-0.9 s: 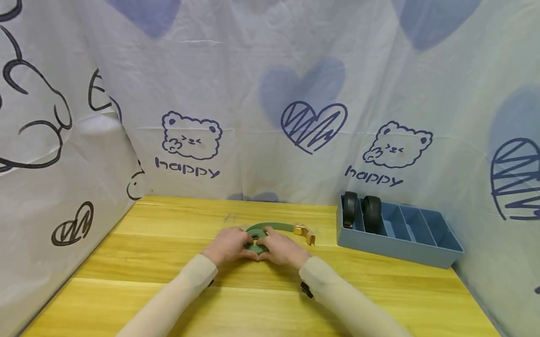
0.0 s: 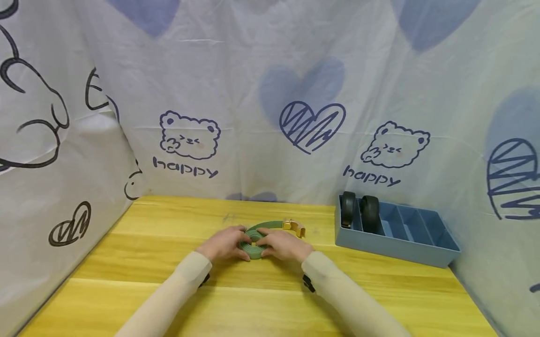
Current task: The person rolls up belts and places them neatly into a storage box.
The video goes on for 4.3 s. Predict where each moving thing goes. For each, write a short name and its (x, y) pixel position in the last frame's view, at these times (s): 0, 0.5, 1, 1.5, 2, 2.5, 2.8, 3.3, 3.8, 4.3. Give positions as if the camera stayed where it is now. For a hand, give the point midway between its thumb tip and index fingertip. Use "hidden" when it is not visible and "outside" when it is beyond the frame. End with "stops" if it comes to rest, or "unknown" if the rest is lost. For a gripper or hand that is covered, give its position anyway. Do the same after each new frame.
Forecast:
green belt with gold buckle: (254, 242) (256, 244) (257, 243) (260, 235) (261, 237) (259, 237) (260, 238) (280, 222) (312, 206) (356, 190)
left hand: (251, 247) (254, 252) (254, 252) (260, 244) (260, 244) (256, 248) (258, 246) (276, 221) (303, 217) (330, 227)
right hand: (257, 245) (257, 250) (258, 248) (260, 239) (264, 244) (261, 248) (262, 248) (276, 230) (305, 212) (347, 196)

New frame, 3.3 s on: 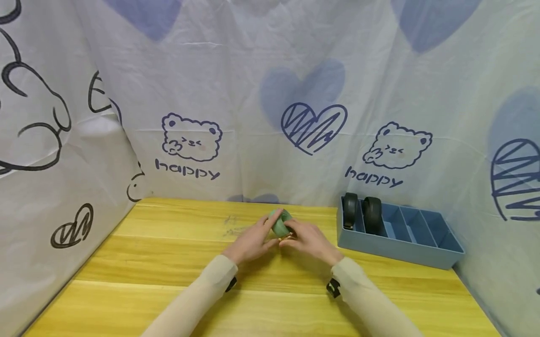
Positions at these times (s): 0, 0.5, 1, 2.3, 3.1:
green belt with gold buckle: (282, 224) (314, 207) (358, 190) (393, 214) (393, 216)
left hand: (278, 223) (305, 219) (332, 229) (340, 237) unknown
right hand: (278, 232) (307, 214) (349, 197) (385, 212) (383, 222)

